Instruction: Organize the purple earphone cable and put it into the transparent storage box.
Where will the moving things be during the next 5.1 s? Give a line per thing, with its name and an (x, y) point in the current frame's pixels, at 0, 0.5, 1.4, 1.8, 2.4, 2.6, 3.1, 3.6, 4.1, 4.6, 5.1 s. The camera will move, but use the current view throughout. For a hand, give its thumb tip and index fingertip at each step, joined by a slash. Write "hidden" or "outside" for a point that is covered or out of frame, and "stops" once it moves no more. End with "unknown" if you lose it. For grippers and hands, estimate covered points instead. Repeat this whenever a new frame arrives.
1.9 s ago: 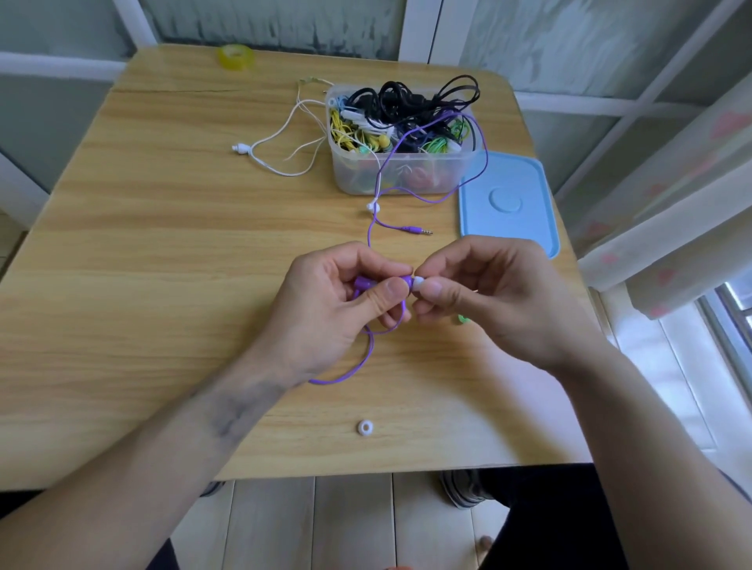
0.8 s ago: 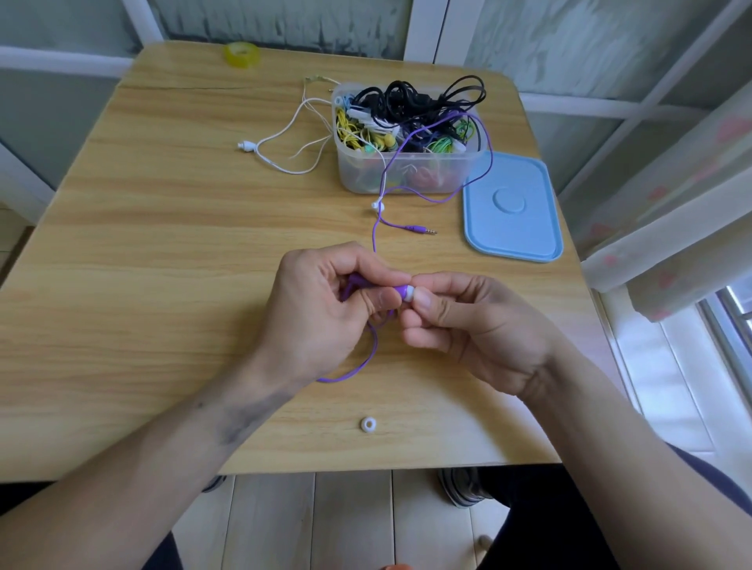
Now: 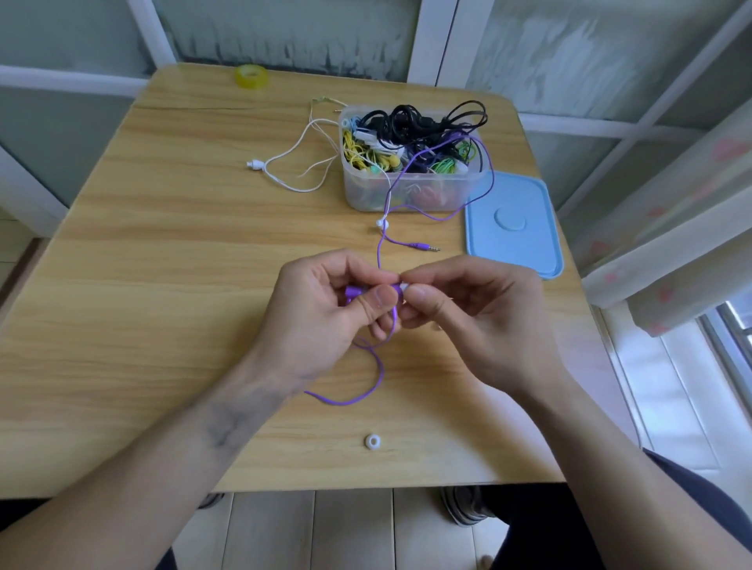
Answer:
purple earphones: (376, 291) (376, 289) (380, 301) (381, 305) (372, 288) (373, 286) (377, 293) (377, 308) (374, 290) (369, 286) (367, 295)
white silicone ear tip: (404, 287) (405, 283) (412, 310) (409, 311) (402, 284) (409, 279) (414, 292) (415, 316) (419, 291) (411, 283) (405, 297)
left hand: (397, 291)/(393, 285) (397, 291)/(393, 281) (404, 309)/(407, 299) (402, 313)/(404, 305) (390, 288)/(390, 279) (403, 284)/(391, 273) (400, 293)/(396, 288) (402, 320)/(397, 312) (400, 290)/(391, 288) (399, 288)/(389, 287) (392, 298)/(386, 299)
right hand: (409, 288)/(403, 282) (407, 286)/(402, 285) (419, 320)/(417, 309) (414, 322)/(415, 314) (405, 289)/(396, 274) (413, 289)/(407, 279) (417, 300)/(418, 295) (419, 325)/(416, 310) (431, 298)/(413, 291) (420, 291)/(392, 287) (414, 303)/(394, 298)

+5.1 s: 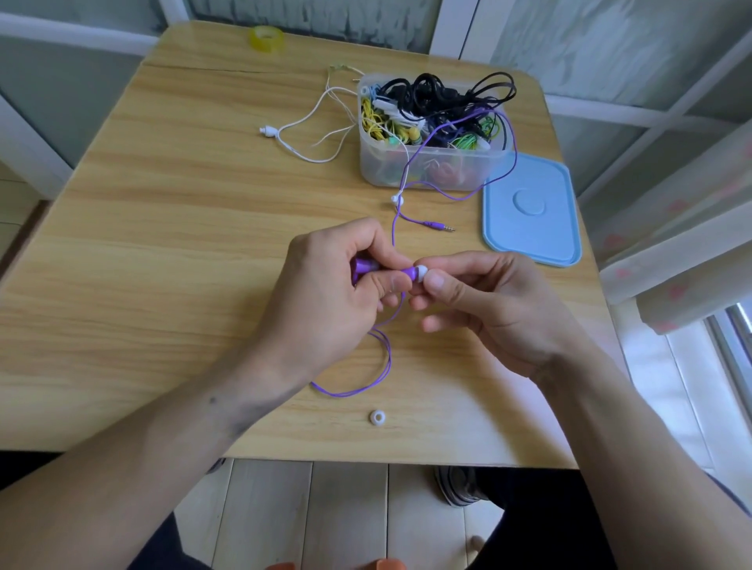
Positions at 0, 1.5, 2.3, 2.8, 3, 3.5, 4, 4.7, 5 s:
purple earphones: (381, 269) (389, 302) (384, 265) (387, 268) (386, 269) (395, 311) (385, 260) (378, 240) (392, 211)
white silicone ear tip: (421, 273) (423, 313) (414, 265) (417, 269) (417, 273) (415, 283) (422, 262) (402, 229) (419, 202)
left hand: (406, 275)/(401, 274) (414, 319)/(403, 307) (383, 264)/(399, 266) (403, 272)/(405, 271) (408, 274)/(402, 271) (389, 270)/(394, 287) (404, 259)/(419, 228) (407, 239)/(410, 220) (418, 218)/(415, 198)
right hand: (431, 279)/(409, 273) (425, 319)/(424, 305) (414, 277)/(400, 268) (419, 277)/(417, 263) (420, 282)/(416, 264) (420, 289)/(411, 291) (432, 274)/(431, 243) (408, 257)/(405, 228) (414, 233)/(414, 202)

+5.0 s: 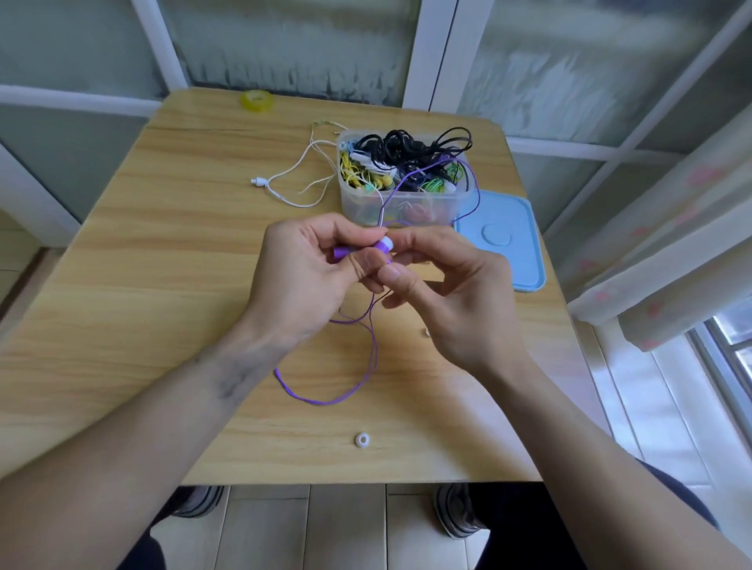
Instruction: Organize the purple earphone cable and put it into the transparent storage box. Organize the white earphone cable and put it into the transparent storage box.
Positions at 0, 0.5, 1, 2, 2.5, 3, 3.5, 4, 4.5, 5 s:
purple earphones: (364, 251) (393, 246) (382, 185) (403, 174) (415, 179) (421, 158) (408, 132) (405, 150) (386, 154) (395, 144)
white silicone ear tip: (387, 243) (353, 122) outside hidden hidden hidden hidden hidden hidden hidden
left hand: (387, 256)/(383, 240) (417, 92)/(430, 88) (317, 1)/outside (403, 143)/(396, 120) (412, 212)/(411, 143) (466, 182)/(424, 143) (402, 81)/(404, 101) (400, 142)/(380, 118) (319, 110)/(328, 102) (305, 198)/(276, 189)
right hand: (385, 269)/(384, 243) (427, 110)/(417, 90) (413, 181)/(411, 197) (427, 173)/(407, 141) (426, 225)/(456, 225) (462, 120)/(446, 120) (451, 112)/(460, 138) (423, 135)/(457, 85) (400, 149)/(411, 143) (417, 143)/(427, 138)

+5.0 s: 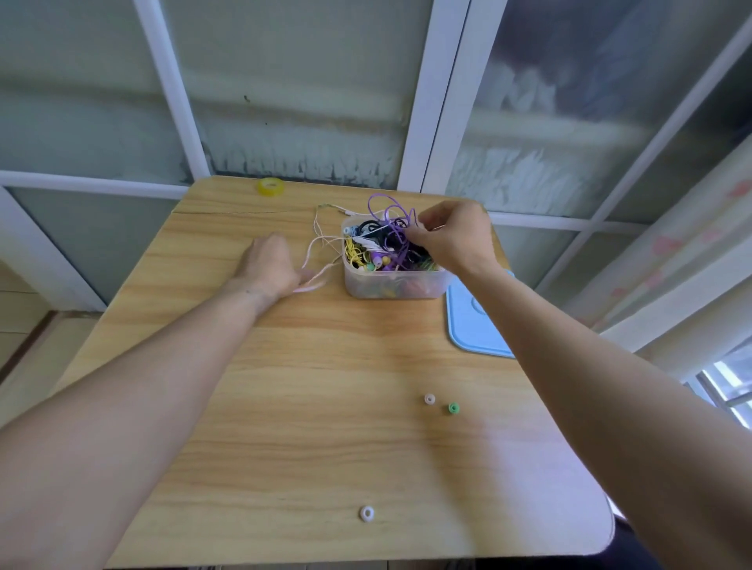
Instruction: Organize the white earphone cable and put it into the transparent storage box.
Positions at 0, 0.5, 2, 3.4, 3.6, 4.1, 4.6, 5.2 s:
purple earphones: (392, 229) (390, 225) (396, 245) (382, 226) (387, 230) (393, 241) (396, 269) (396, 269)
white earphones: (315, 253) (285, 283) (295, 399) (285, 434) (281, 423) (298, 422) (300, 450) (318, 402)
left hand: (312, 274)/(287, 266) (259, 284)/(249, 307) (325, 340)/(319, 353) (325, 310)/(338, 320) (343, 343)/(328, 351) (318, 382)/(280, 370) (299, 354)/(313, 358) (373, 369)/(373, 359)
right hand: (411, 229)/(419, 225) (395, 234)/(404, 196) (351, 319)/(343, 281) (384, 260)/(370, 227) (403, 211)/(405, 214) (472, 183)/(457, 198) (419, 367)/(418, 371) (400, 359)/(409, 354)

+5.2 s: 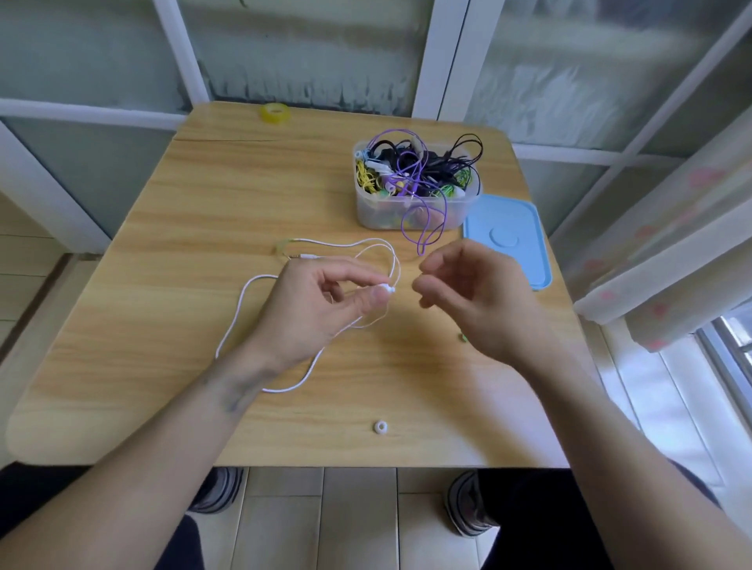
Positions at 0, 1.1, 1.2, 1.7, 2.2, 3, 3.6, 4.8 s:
white earphones: (335, 294) (328, 280) (329, 281) (329, 286) (330, 286) (336, 293) (336, 295) (331, 300)
white silicone ear tip: hidden (404, 302) (406, 304) (413, 333) (413, 331) (356, 280) (355, 293) hidden
left hand: (388, 290)/(387, 282) (393, 299)/(388, 293) (394, 304)/(389, 296) (399, 329)/(394, 324) (402, 329)/(393, 326) (358, 284)/(351, 278) (363, 302)/(364, 278) (360, 290)/(369, 303)
right hand: (416, 282)/(425, 276) (402, 314)/(411, 306) (407, 316)/(411, 297) (414, 344)/(410, 327) (416, 344)/(418, 327) (404, 262)/(394, 249) (403, 242)/(396, 248) (373, 395)/(399, 366)

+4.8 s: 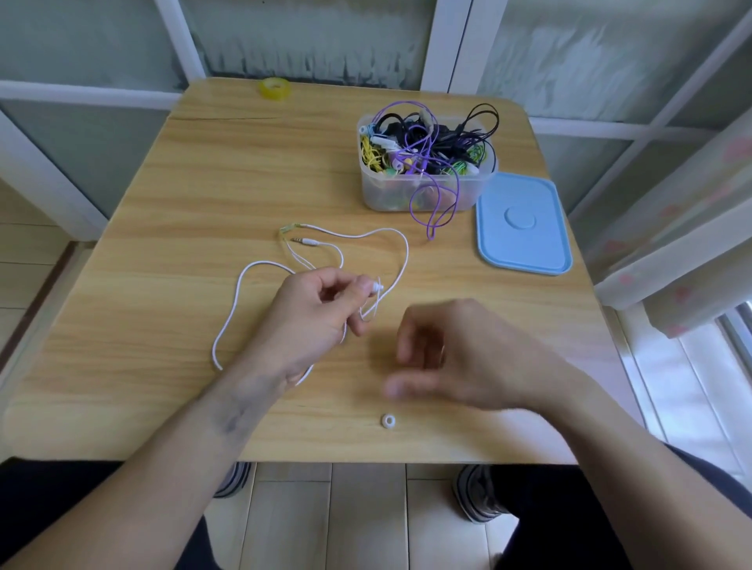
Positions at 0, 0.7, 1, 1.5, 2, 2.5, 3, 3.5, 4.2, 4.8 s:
white earphones: (335, 288) (335, 287) (332, 287) (332, 289) (333, 290) (332, 286) (331, 282) (336, 295) (302, 298) (345, 284)
white silicone ear tip: (389, 421) (430, 261) (402, 276) (397, 287) (399, 297) (397, 306) (388, 291) (333, 252) hidden hidden
left hand: (365, 277)/(375, 291) (388, 276)/(393, 279) (382, 274)/(386, 271) (380, 275)/(384, 279) (387, 282)/(388, 288) (387, 293)/(387, 310) (380, 284)/(375, 303) (319, 242)/(339, 249) (279, 288)/(287, 278) (344, 294)/(349, 298)
right hand: (380, 389)/(408, 358) (425, 270)/(426, 260) (405, 288)/(404, 267) (401, 301)/(401, 288) (405, 304)/(398, 291) (402, 311)/(402, 307) (392, 297)/(389, 290) (387, 301)/(383, 239) (307, 304)/(304, 278) (356, 292)/(359, 291)

